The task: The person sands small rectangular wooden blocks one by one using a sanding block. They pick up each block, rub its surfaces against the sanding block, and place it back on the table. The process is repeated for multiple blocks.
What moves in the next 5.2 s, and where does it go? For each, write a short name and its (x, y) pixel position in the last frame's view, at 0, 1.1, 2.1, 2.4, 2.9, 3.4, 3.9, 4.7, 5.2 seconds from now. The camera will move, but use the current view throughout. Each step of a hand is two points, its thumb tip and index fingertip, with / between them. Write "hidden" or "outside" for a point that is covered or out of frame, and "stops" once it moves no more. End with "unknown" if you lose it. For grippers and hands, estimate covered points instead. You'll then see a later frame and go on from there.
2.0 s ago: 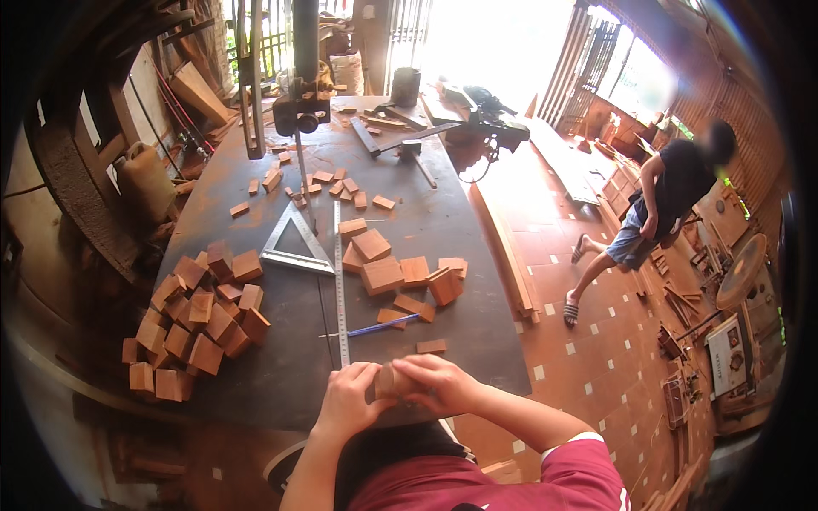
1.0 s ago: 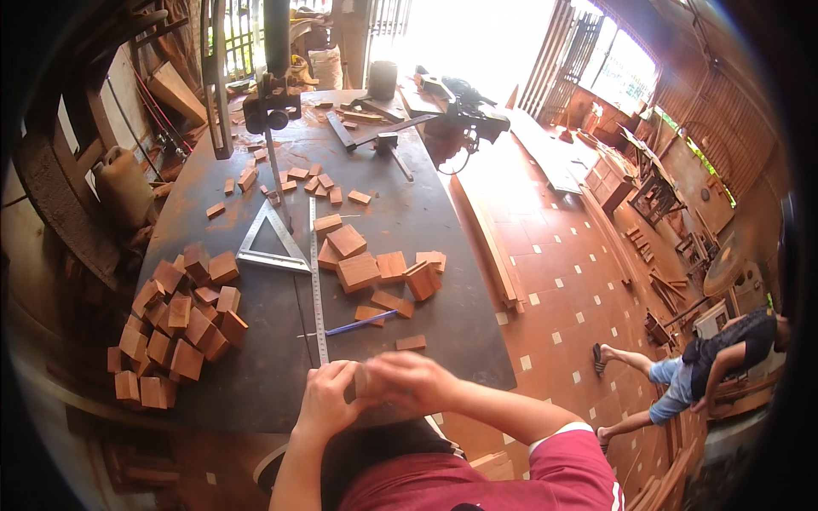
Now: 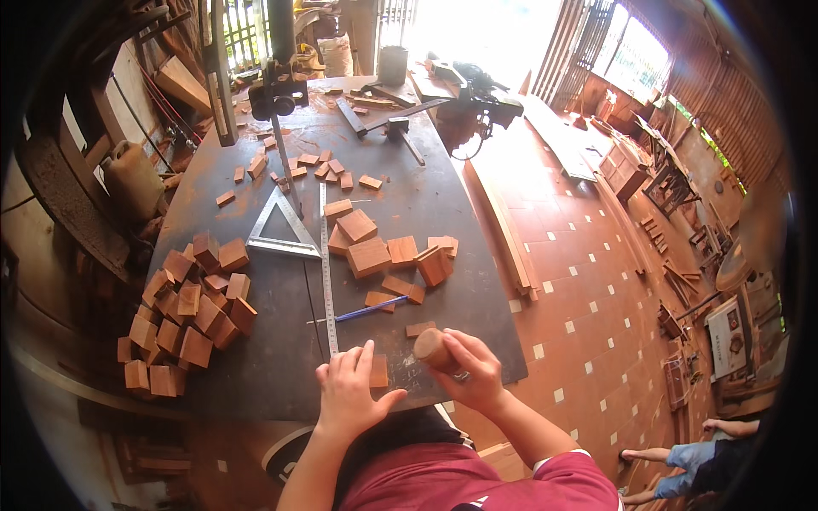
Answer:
cylindrical sanding block: (436, 351) (447, 361) (433, 359) (417, 370) (423, 365) (402, 368) (412, 369) (417, 366) (407, 361)
small rectangular wooden block: (378, 372) (254, 361) (390, 365) (389, 373) (391, 373) (390, 373) (389, 374) (393, 375) hidden
left hand: (401, 393)/(367, 344) (269, 369)/(238, 346) (402, 379)/(393, 343) (397, 386)/(390, 358) (395, 384)/(389, 362) (393, 381)/(388, 361) (395, 384)/(388, 362) (394, 383)/(389, 362) (389, 382)/(385, 363)
right hand: (432, 368)/(442, 335) (442, 378)/(457, 349) (428, 382)/(439, 340) (421, 394)/(421, 349) (426, 392)/(416, 349) (411, 395)/(401, 347) (406, 388)/(414, 333) (404, 380)/(415, 331) (398, 380)/(411, 332)

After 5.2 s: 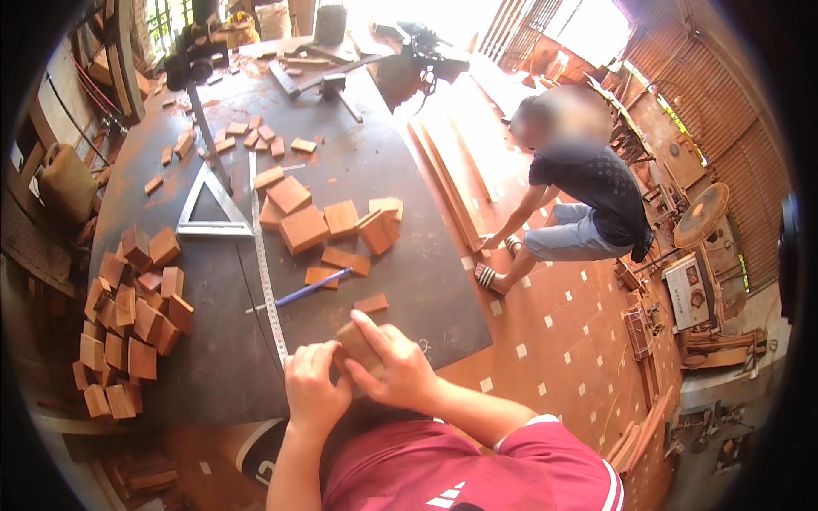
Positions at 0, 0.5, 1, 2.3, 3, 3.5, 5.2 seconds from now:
cylindrical sanding block: (359, 344) (362, 362) (359, 342) (382, 355) (395, 365) (408, 354) (360, 339)
left hand: (344, 367)/(337, 347) (347, 367)/(340, 347) (349, 363)/(341, 345) (362, 365)/(351, 346) (365, 364)/(354, 344) (374, 362)/(356, 342) (350, 367)/(337, 345)
right hand: (353, 365)/(360, 311) (358, 378)/(362, 329) (352, 364)/(359, 310) (373, 364)/(380, 315) (385, 374)/(392, 324) (400, 366)/(407, 318) (357, 359)/(356, 305)

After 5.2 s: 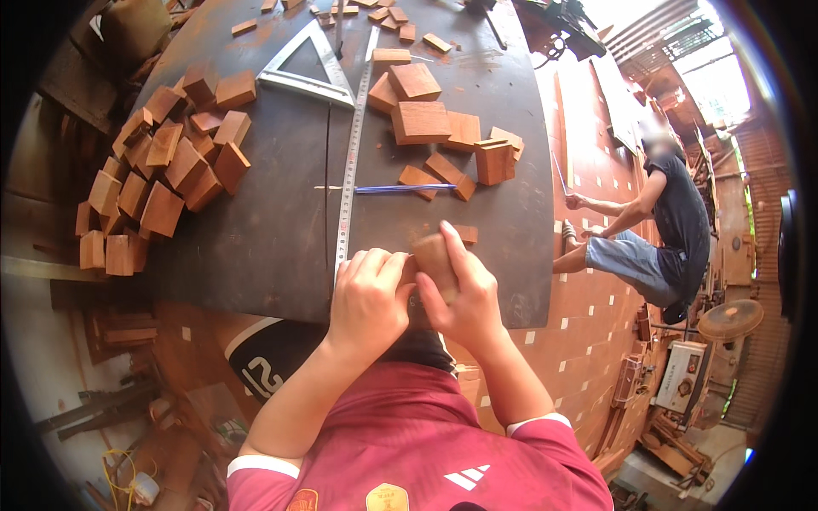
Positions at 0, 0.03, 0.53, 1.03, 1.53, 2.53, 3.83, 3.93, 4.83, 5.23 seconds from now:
cylindrical sanding block: (435, 261) (437, 269) (449, 288) (438, 261) (442, 271) (437, 260) (460, 281) (479, 279) (448, 301) (445, 300)
left hand: (406, 287)/(405, 257) (408, 287)/(406, 258) (412, 283)/(411, 254) (411, 283)/(411, 254) (413, 285)/(412, 257) (413, 287)/(413, 260) (418, 288)/(405, 255) (421, 297)/(403, 252) (413, 302)/(408, 262) (418, 305)/(410, 262)
right hand: (420, 281)/(447, 223) (423, 287)/(450, 229) (434, 295)/(461, 238) (426, 287)/(453, 228) (428, 289)/(455, 231) (426, 286)/(452, 226) (447, 289)/(474, 237) (461, 288)/(490, 240) (430, 313)/(465, 257) (429, 311)/(462, 255)

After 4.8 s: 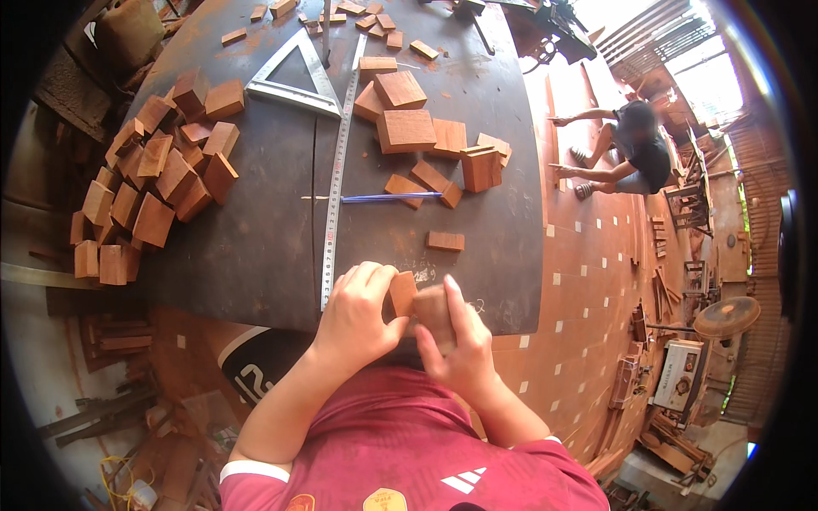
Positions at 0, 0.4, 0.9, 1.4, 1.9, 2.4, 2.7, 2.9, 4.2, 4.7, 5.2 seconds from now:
cylindrical sanding block: (435, 313) (431, 312) (434, 319) (436, 287) (437, 280) (447, 305) (437, 275) (448, 313) (433, 276) (429, 311) (469, 299)
small rectangular wooden block: (401, 294) (403, 294) (408, 293) (407, 293) (408, 292) (410, 293) (409, 291) (413, 294) (405, 290) (407, 285) (392, 271)
left hand: (401, 314)/(395, 274) (405, 317)/(397, 274) (407, 317)/(399, 274) (406, 318)/(400, 273) (406, 320)/(401, 274) (407, 319)/(402, 273) (407, 320)/(402, 273) (408, 319)/(403, 273) (405, 315)/(404, 270) (403, 314)/(402, 269) (399, 294)/(380, 248)
right hand: (417, 325)/(451, 269) (416, 322)/(448, 267) (418, 329)/(451, 275) (422, 309)/(452, 253) (425, 300)/(451, 246) (431, 318)/(458, 264) (423, 291)/(452, 238) (431, 321)/(462, 268) (416, 300)/(452, 242) (412, 325)/(447, 266) (451, 309)/(487, 260)

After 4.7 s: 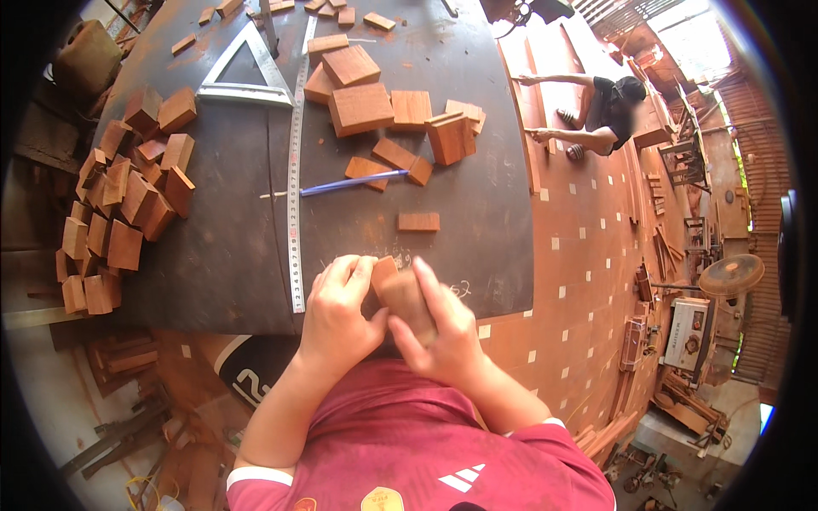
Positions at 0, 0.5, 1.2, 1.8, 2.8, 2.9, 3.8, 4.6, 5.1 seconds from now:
cylindrical sanding block: (408, 301) (452, 284) (444, 290) (407, 283) (416, 307) (410, 285) (404, 267) (393, 277) (403, 286)
small rectangular wooden block: (383, 275) (364, 262) (356, 276) (372, 285) (379, 284) (379, 282) (373, 275) (367, 278) (375, 277)
left hand: (384, 305)/(375, 259) (376, 285)/(346, 241) (368, 302)/(336, 273) (377, 303)/(368, 258) (381, 307)/(371, 259) (381, 306)/(371, 258) stops
right hand: (392, 317)/(422, 252) (433, 296)/(467, 240) (427, 303)/(461, 246) (392, 303)/(427, 241) (399, 318)/(430, 258) (396, 304)/(427, 243) (393, 287)/(423, 230) (385, 297)/(411, 234) (389, 304)/(414, 243)

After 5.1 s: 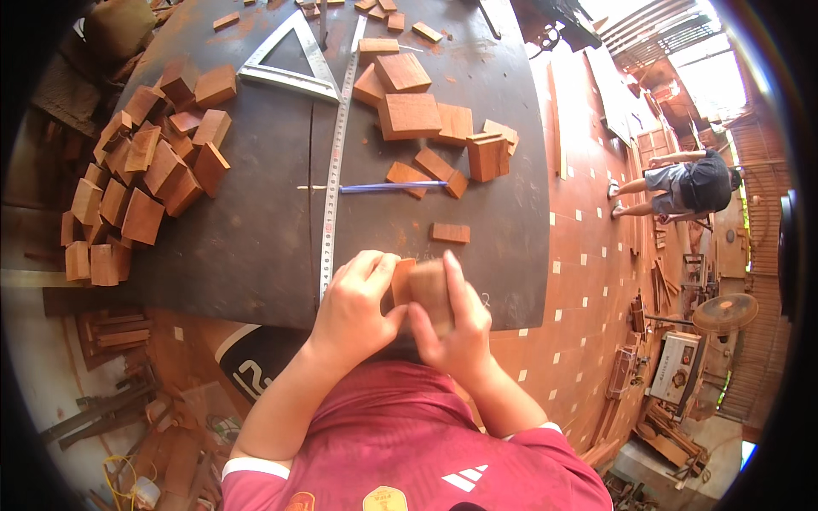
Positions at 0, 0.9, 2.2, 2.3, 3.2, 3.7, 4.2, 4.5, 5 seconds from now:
cylindrical sanding block: (429, 293) (441, 308) (446, 316) (457, 307) (473, 310) (442, 298) (442, 277) (445, 296) (459, 280)
right hand: (412, 309)/(445, 252) (420, 318)/(458, 264) (429, 326)/(462, 270) (440, 322)/(474, 267) (453, 319)/(492, 270) (423, 315)/(463, 255) (424, 302)/(459, 239) (427, 313)/(461, 251) (449, 305)/(447, 257)

